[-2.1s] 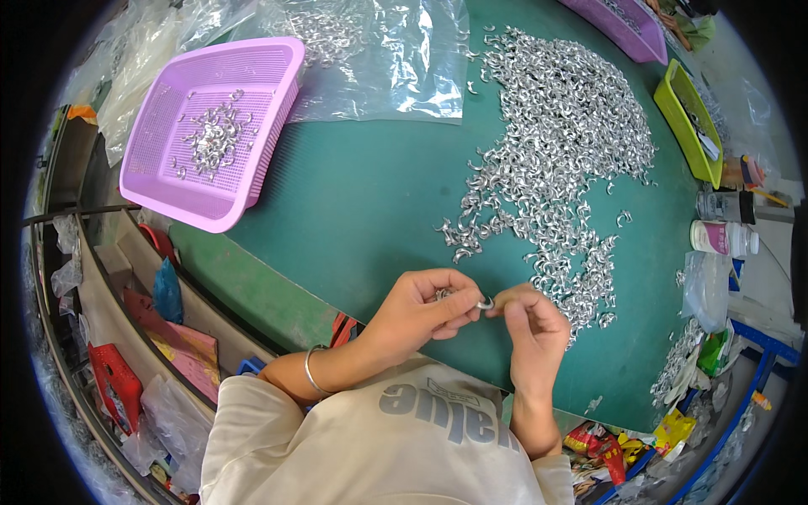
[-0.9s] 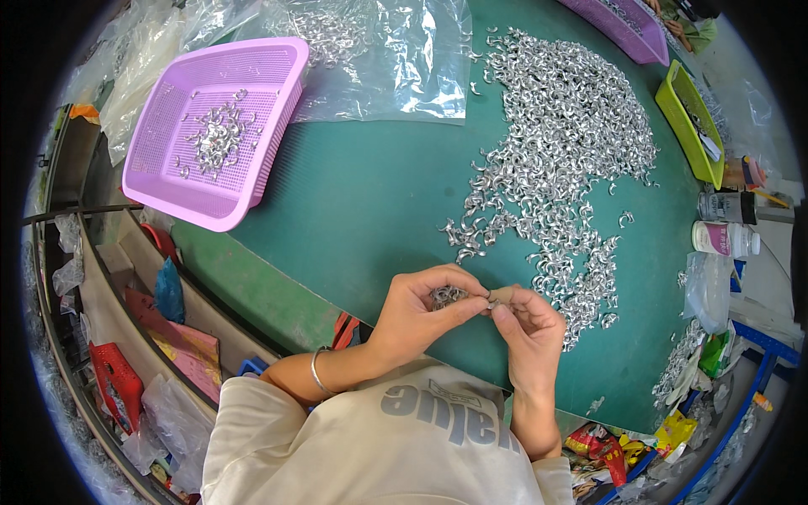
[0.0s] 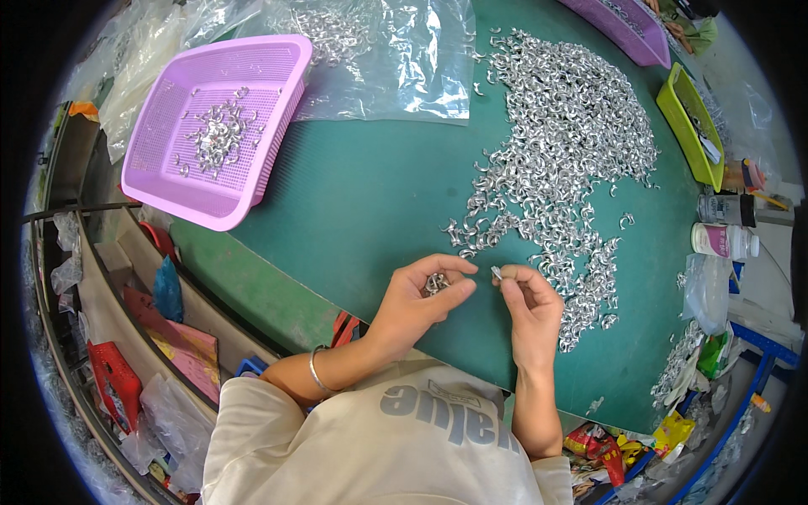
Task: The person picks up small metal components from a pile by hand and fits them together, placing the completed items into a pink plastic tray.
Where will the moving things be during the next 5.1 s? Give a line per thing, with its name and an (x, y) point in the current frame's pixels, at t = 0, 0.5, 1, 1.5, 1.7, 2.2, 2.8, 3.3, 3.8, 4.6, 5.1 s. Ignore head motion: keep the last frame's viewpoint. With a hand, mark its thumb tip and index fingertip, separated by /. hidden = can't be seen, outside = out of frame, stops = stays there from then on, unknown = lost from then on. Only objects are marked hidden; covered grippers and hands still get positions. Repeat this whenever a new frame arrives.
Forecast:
handful of small silver metal components: (436, 284) (448, 301) (449, 306) (454, 307) (456, 307) (448, 316) (433, 299) (422, 286) (437, 289) (452, 295) (458, 300)
small curved silver metal component: (496, 271) (491, 303) (495, 312) (494, 312) (494, 312) (493, 315) hidden hidden hidden hidden hidden
small curved silver metal component: hidden hidden hidden hidden hidden hidden hidden hidden (481, 291) (493, 305) (498, 312)
left hand: (467, 284)/(472, 280) (481, 310)/(485, 298) (483, 317)/(490, 304) (482, 316)/(489, 305) (481, 316)/(490, 307) (478, 318)/(486, 305) (178, 156)/(179, 139) (449, 279)/(461, 285) (470, 281)/(482, 288) (477, 294)/(491, 299) (478, 300)/(497, 306)
right hand: (499, 284)/(500, 276) (493, 313)/(507, 300) (488, 320)/(498, 307) (488, 326)/(505, 309) (486, 325)/(505, 310) (486, 330)/(505, 314) (481, 258)/(480, 238) (495, 260)/(494, 240) (488, 299)/(494, 292) (490, 315)/(504, 300) (491, 318)/(511, 307)

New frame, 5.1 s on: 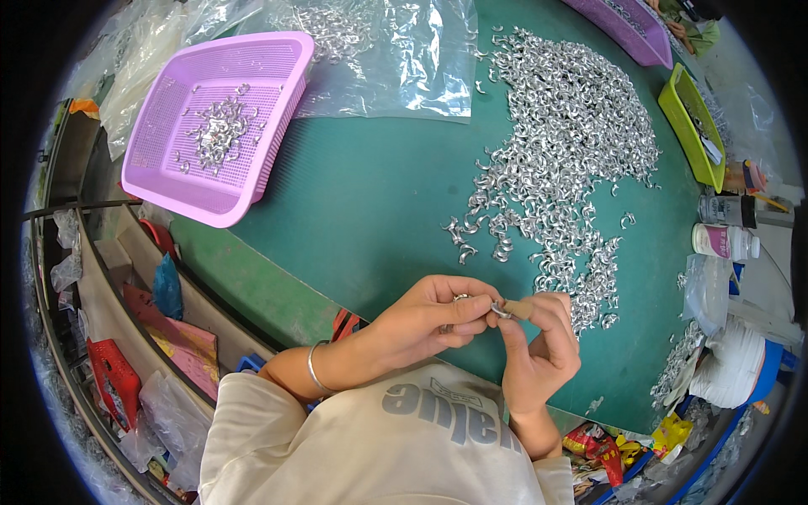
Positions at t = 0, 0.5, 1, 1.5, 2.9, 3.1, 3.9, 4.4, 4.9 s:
handful of small silver metal components: (460, 299) hidden hidden hidden (420, 285) (434, 290) (349, 252) (435, 302) (434, 321)
small curved silver metal component: hidden hidden hidden hidden (464, 256) (464, 256) (472, 265) (491, 302) (492, 319)
left hand: (480, 298)/(499, 305) (482, 298)/(501, 309) (482, 296)/(496, 314) (481, 298)/(496, 316) (455, 292)/(462, 277) (471, 297)/(479, 282) (387, 237)/(390, 218) (479, 309)/(486, 297) (482, 328)/(494, 313)
right hand: (493, 317)/(513, 306) (493, 319)/(515, 312) (492, 319)/(514, 314) (492, 323)/(512, 317) (488, 287)/(493, 274) (484, 302)/(485, 291) (475, 281)/(482, 259) (489, 312)/(501, 287) (495, 317)/(491, 300)

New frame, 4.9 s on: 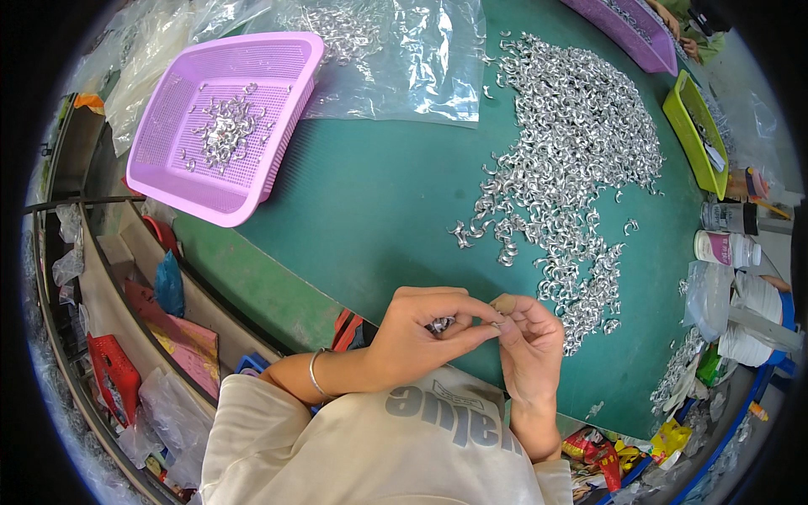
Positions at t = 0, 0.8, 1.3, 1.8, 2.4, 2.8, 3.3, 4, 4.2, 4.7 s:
handful of small silver metal components: (439, 324) (436, 303) (433, 314) (438, 290) (439, 294) (199, 205) (407, 272) (267, 218) (388, 264) (399, 265)
small curved silver metal component: hidden hidden (471, 244) (493, 283) (499, 296) hidden hidden hidden hidden hidden
left hand: (487, 332)/(499, 317) (448, 281)/(458, 300) (453, 277)/(468, 293) (482, 297)/(489, 270) (483, 297)/(484, 282) (231, 162)/(212, 147) (444, 272)/(445, 261) (295, 187)/(287, 164) (422, 253)/(420, 230) (432, 256)/(427, 230)
right hand: (500, 321)/(496, 304) (492, 250)/(491, 241) (481, 249)/(487, 238) (503, 282)/(501, 272) (514, 297)/(506, 290) (454, 261)/(460, 245) (471, 286)/(469, 274) (483, 256)/(483, 233) (470, 235)/(472, 221) (461, 243)/(462, 231)

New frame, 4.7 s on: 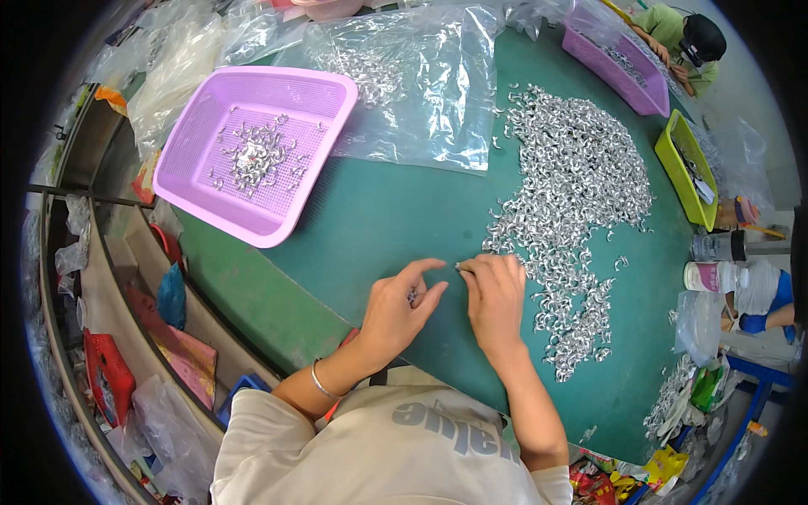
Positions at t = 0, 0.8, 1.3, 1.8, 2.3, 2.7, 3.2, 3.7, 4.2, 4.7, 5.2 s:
handful of small silver metal components: (413, 295) (466, 320) (479, 334) (477, 349) (452, 330) (444, 335) hidden hidden hidden (450, 311) hidden
small curved silver metal component: (458, 266) (498, 327) (534, 341) (534, 348) hidden hidden hidden hidden hidden hidden hidden
left hand: (442, 288)/(438, 265) (494, 329)/(499, 319) (515, 343)/(523, 335) (518, 352)/(526, 344) (478, 307)/(478, 322) (469, 308)/(480, 317) (470, 307)/(483, 315) (473, 310)/(483, 319) (473, 313)/(480, 312) (480, 308)/(484, 290) (475, 324)/(479, 298)
right hand: (468, 277)/(469, 267) (501, 335)/(506, 321) (528, 347)/(539, 333) (537, 348)/(530, 342) (513, 309)/(528, 296) (521, 305)/(527, 293) (499, 295)/(506, 283) (499, 289)/(505, 282) (514, 306)/(520, 298) (516, 311)/(524, 301) (501, 310)/(504, 300)

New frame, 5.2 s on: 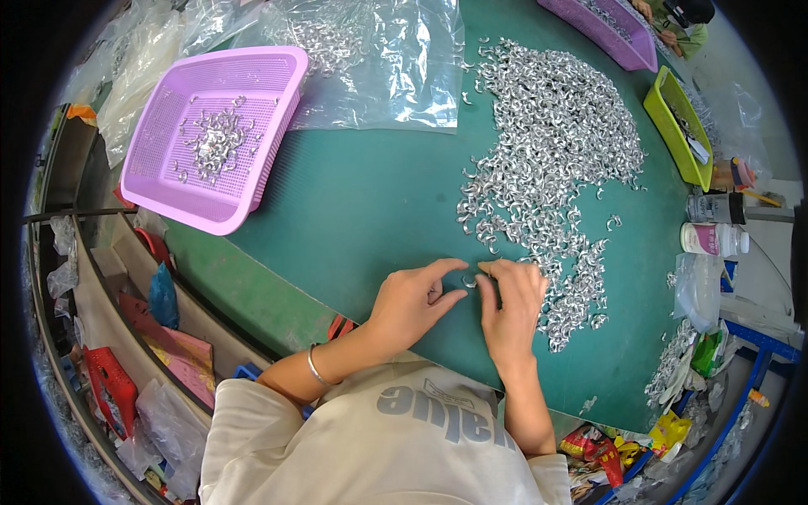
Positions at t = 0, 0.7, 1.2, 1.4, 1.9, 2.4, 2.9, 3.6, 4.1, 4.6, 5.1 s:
handful of small silver metal components: hidden hidden (320, 225) (439, 288) (485, 321) (491, 333) (493, 322) (505, 330) hidden hidden hidden
small curved silver metal component: (468, 283) (390, 210) hidden hidden hidden hidden hidden hidden hidden hidden hidden
small curved silver metal component: hidden hidden (492, 247) (479, 276) (539, 316) (550, 326) (547, 339) hidden hidden hidden hidden
left hand: (457, 295)/(460, 267) (371, 220)/(366, 207) (357, 207)/(356, 188) (472, 286)/(478, 266) (526, 323)/(528, 315) (533, 333)/(539, 318) (535, 330)/(538, 328) (513, 310)/(508, 319) (537, 324)/(541, 323) (510, 270)/(510, 264) (520, 323)/(527, 317)
right hand: (484, 279)/(487, 267) (502, 265)/(513, 254) (493, 256)/(499, 255) (498, 282)/(488, 277) (536, 324)/(546, 308) (558, 329)/(548, 317) (534, 345)/(551, 332) (518, 324)/(569, 301) (547, 298)/(581, 276) (538, 285)/(546, 276) (588, 332)/(594, 323)

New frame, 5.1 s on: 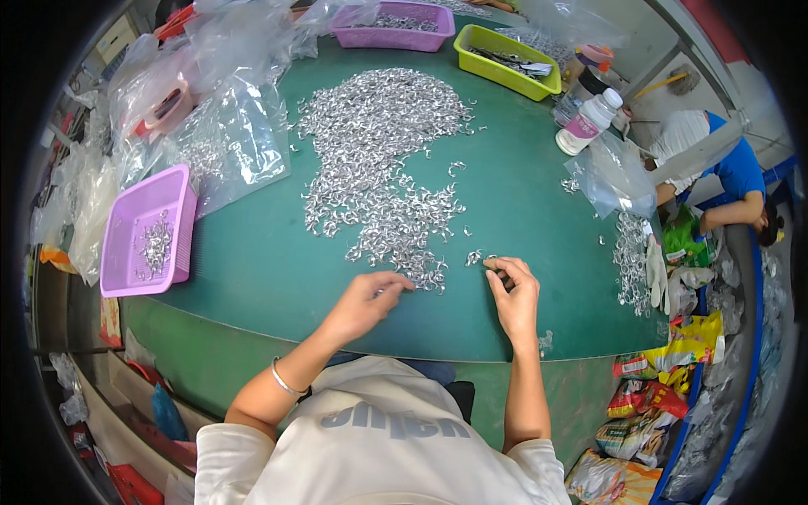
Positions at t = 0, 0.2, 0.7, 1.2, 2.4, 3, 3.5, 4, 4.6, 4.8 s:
handful of small silver metal components: hidden hidden hidden (417, 289) (435, 314) (428, 308) (441, 292) (439, 291) stops
small curved silver metal component: hidden hidden hidden (467, 281) (467, 304) hidden hidden hidden hidden hidden
small curved silver metal component: hidden hidden hidden (487, 252) (487, 252) (488, 262) (483, 285) (480, 287) stops
left hand: (402, 289)/(411, 284) (435, 299)/(441, 284) (423, 291)/(426, 282) (452, 288)/(455, 276) (457, 290)/(453, 315) (448, 290)/(451, 305) (475, 298)/(482, 284) (472, 300)/(478, 292) (475, 307)/(482, 296) (475, 312)/(482, 298)
right hand: (492, 273)/(491, 261) (484, 270)/(483, 252) (476, 245)/(481, 233) (464, 287)/(476, 274) (467, 312)/(474, 302) (503, 266)/(504, 256) (485, 296)/(487, 292) (482, 306)/(492, 290) (483, 312)/(492, 296) (484, 311)/(493, 297)

